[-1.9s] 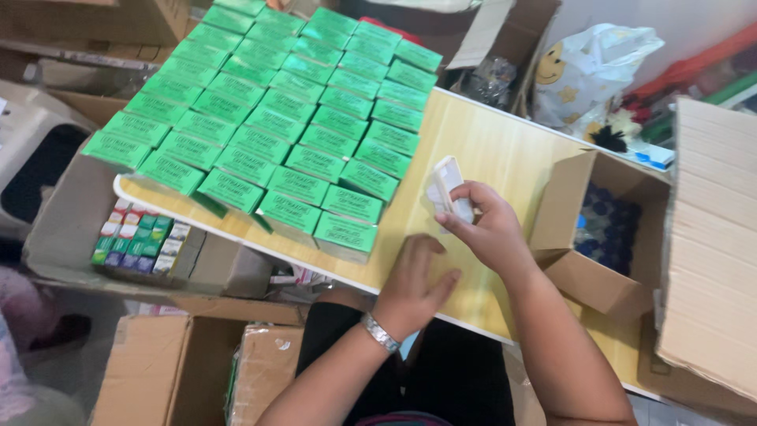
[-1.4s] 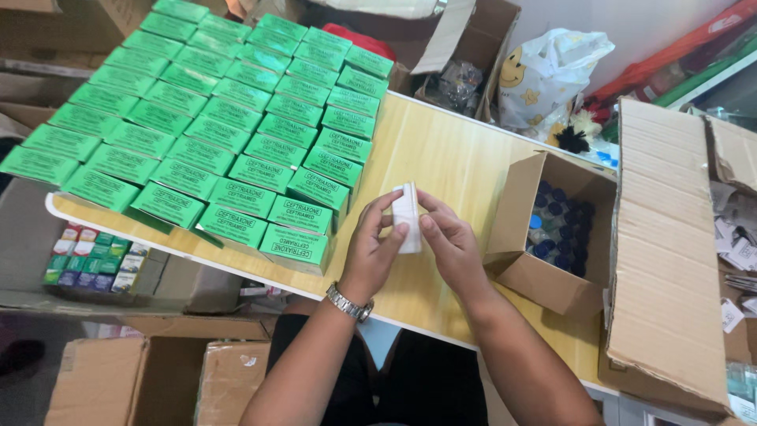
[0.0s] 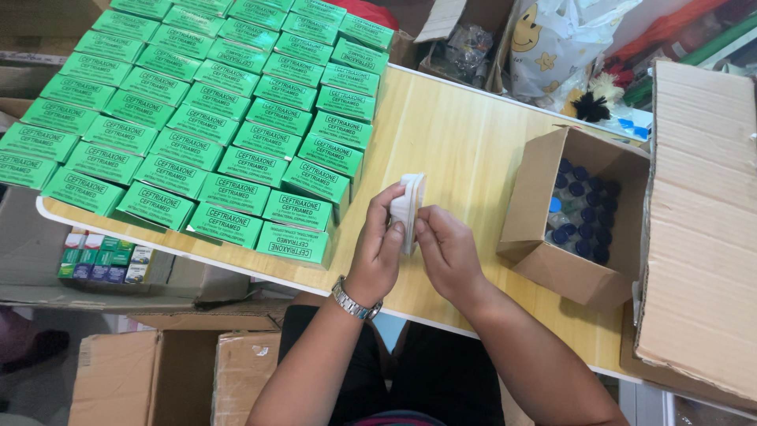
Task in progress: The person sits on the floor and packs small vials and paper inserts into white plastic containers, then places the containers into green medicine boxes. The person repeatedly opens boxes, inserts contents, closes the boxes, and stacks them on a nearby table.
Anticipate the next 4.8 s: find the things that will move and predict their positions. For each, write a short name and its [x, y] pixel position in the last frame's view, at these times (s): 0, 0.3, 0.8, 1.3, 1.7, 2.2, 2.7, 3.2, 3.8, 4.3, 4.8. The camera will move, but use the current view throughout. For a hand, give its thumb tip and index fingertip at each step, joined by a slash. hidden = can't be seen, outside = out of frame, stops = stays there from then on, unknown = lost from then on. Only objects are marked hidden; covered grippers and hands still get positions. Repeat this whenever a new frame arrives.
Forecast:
white plastic tray stack: [407, 211] [400, 205] [397, 201] [396, 205] [392, 208] [386, 226] [374, 288] [390, 272] [401, 270] [400, 270] [395, 259]
white plastic tray: hidden hidden hidden [412, 203] [413, 205] [462, 187] [401, 199] [416, 205] stops
left hand: [399, 224]/[400, 188] [409, 222]/[394, 190] [407, 220]/[389, 189] [410, 225]/[386, 193] [411, 230]/[383, 196] [379, 243]/[363, 199] [347, 281]/[360, 246] [415, 283]/[386, 232] [414, 276]/[392, 224] [387, 264]/[383, 227] [385, 262]/[380, 228]
right hand: [419, 223]/[413, 224] [410, 226]/[412, 224] [411, 225]/[417, 227] [418, 230]/[425, 231] [423, 230]/[431, 234] [478, 202]/[481, 207] [401, 213]/[405, 205] [406, 264]/[409, 263] [403, 257]/[407, 255] [395, 262]/[396, 253] [390, 270]/[394, 256]

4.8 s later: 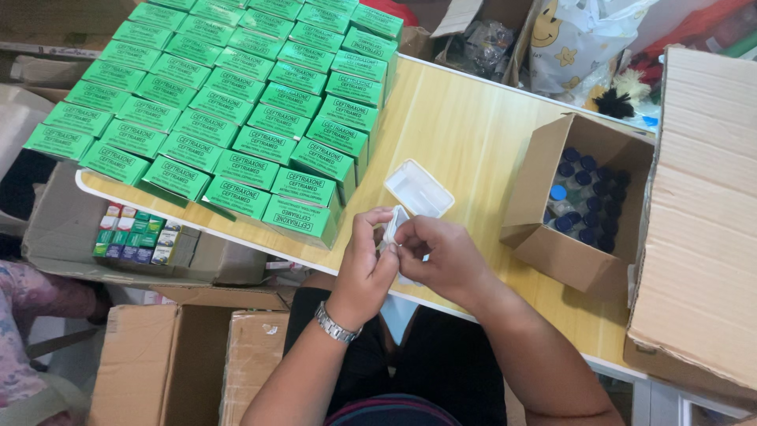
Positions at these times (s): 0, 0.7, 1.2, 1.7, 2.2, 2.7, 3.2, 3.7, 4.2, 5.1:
white plastic tray stack: [393, 237] [401, 226] [356, 336] [375, 305] [524, 281] [550, 293] stops
white plastic tray: [401, 225] [446, 214] [390, 220] [404, 233] [404, 233] [404, 233] [404, 233] [404, 233] [398, 221] [385, 227]
left hand: [390, 246]/[387, 213] [391, 248]/[368, 204] [336, 298]/[356, 287] [351, 318]/[330, 268] [391, 334]/[382, 293] [388, 329]/[382, 298] [388, 322]/[385, 294] [429, 295]/[430, 266] [416, 258]/[413, 244] [383, 259]/[379, 242]
right hand: [394, 254]/[400, 242] [459, 238]/[468, 229] [383, 241]/[391, 231] [391, 336]/[390, 279] [523, 312]/[526, 282] [537, 329]/[555, 323] [677, 321]/[667, 278] [517, 307]/[522, 265] [455, 354]/[453, 323] [432, 219]/[434, 213]

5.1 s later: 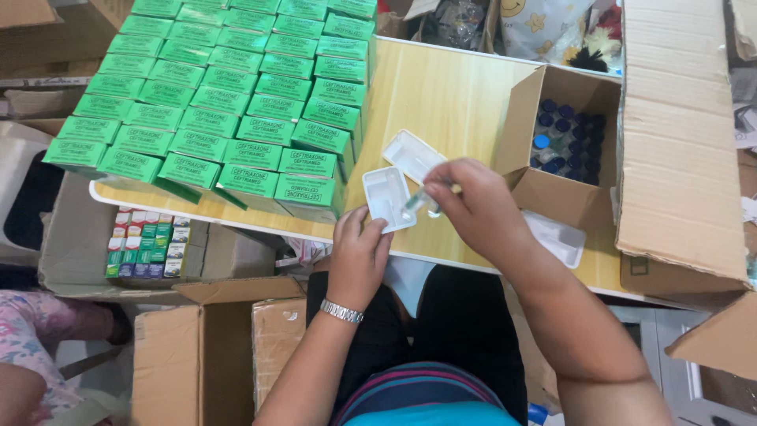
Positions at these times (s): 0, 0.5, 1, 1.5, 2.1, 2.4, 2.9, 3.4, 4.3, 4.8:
small glass ampoule with green label: [415, 202] [398, 208] stops
glass vial with dark blue cap: hidden hidden hidden hidden [545, 117] [401, 201] [384, 212] [392, 213] stops
folded paper insert: hidden hidden hidden hidden hidden hidden hidden hidden [710, 216] [557, 341]
left hand: [389, 236]/[383, 220] [386, 237]/[380, 225] [382, 239]/[375, 220] [379, 243]/[375, 227] [384, 239]/[371, 220] [385, 240]/[373, 220] [385, 239]/[382, 224] [374, 238]/[369, 220] [380, 241]/[375, 227] [452, 328]/[428, 287]
right hand: [430, 186]/[431, 180] [388, 189]/[410, 188] [399, 163]/[424, 176] [541, 133]/[541, 128] [548, 124]/[564, 110] [405, 199]/[406, 181] [383, 206]/[385, 196] [434, 232]/[434, 231] [726, 222]/[713, 210] [583, 345]/[600, 329]

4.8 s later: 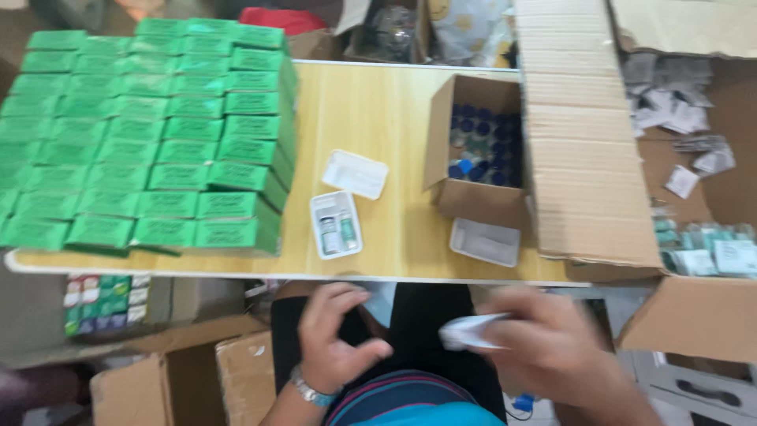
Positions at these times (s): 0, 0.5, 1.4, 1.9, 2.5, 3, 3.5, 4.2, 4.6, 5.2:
folded paper insert: [471, 333] [355, 291] [356, 291] [340, 214] [322, 211] stops
large cardboard carton with taped flaps: [189, 379] [189, 379] [189, 379] [189, 379] [189, 379] [189, 379] outside [124, 410] [146, 404] [189, 418]
left hand: [385, 331]/[358, 295] [346, 299]/[351, 295] [348, 293]/[340, 304] [308, 294]/[296, 291] [273, 311]/[259, 306] [236, 363]/[243, 376] [248, 391]/[282, 380] [293, 324]/[296, 326] [279, 288]/[286, 285] outside/[105, 425]
right hand: [495, 333]/[505, 317] [361, 290]/[374, 282] [359, 277]/[364, 285] [337, 202]/[337, 195] [346, 237]/[348, 229] [351, 246]/[353, 241] [273, 370]/[250, 367] [264, 367]/[259, 359] [270, 371]/[262, 362] [257, 356]/[240, 319]

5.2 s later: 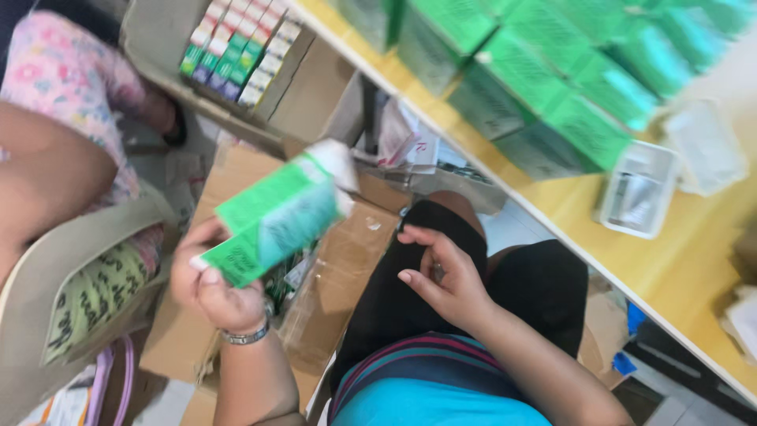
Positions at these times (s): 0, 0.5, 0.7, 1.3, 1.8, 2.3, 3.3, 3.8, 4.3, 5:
green medicine box: [278, 215] [470, 239] [482, 261] [511, 291] [504, 283] [495, 293] [482, 259] [473, 261] [487, 254] [469, 249]
left hand: [218, 265]/[230, 244] [408, 243]/[388, 191] [471, 293]/[476, 227] [498, 294]/[501, 256] [499, 298]/[499, 246] [492, 288]/[485, 244] [475, 277]/[460, 213] [467, 260]/[460, 214] [463, 250]/[460, 231] [438, 228]/[460, 223]
right hand: [404, 276]/[409, 229] [495, 271]/[521, 230] [504, 283]/[529, 243] [552, 292]/[577, 280] [534, 278]/[544, 261] [519, 287]/[534, 262] [511, 283]/[515, 277] [500, 296]/[500, 276] [503, 269]/[509, 269] [498, 282]/[522, 282]

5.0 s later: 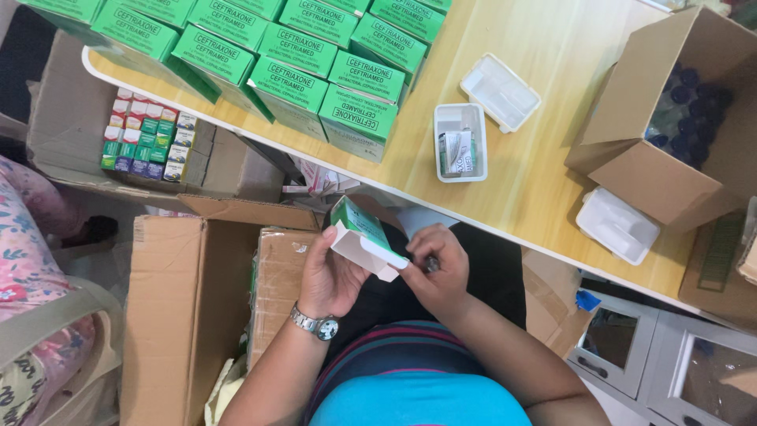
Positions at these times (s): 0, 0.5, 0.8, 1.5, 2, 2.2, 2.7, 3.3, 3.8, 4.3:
white plastic tray: [460, 142] [460, 142] [460, 142] [460, 142] [463, 145] [463, 145] [473, 182] [409, 222] [386, 223] [383, 226]
folded paper insert: [459, 151] [459, 151] [459, 151] [459, 151] [461, 152] [459, 150] [470, 191] hidden hidden hidden
green medicine box: [364, 237] [360, 234] [362, 237] [386, 234] [400, 228] [406, 226] [392, 222] [391, 237] [378, 238] [366, 234]
left hand: [331, 228]/[360, 216] [325, 229]/[363, 214] [329, 233]/[368, 222] [362, 223]/[388, 223] [375, 214]/[401, 216] [377, 211]/[404, 212] [370, 207]/[396, 207] [363, 220]/[398, 217] [354, 220]/[388, 216] [354, 223]/[386, 218]
right hand: [394, 258]/[413, 251] [396, 259]/[404, 251] [405, 267]/[408, 261] [471, 177]/[468, 128] [463, 158]/[470, 103] [463, 154]/[475, 103] [467, 191]/[463, 156] [411, 231]/[421, 195] [390, 240]/[404, 216] [392, 244]/[402, 225]

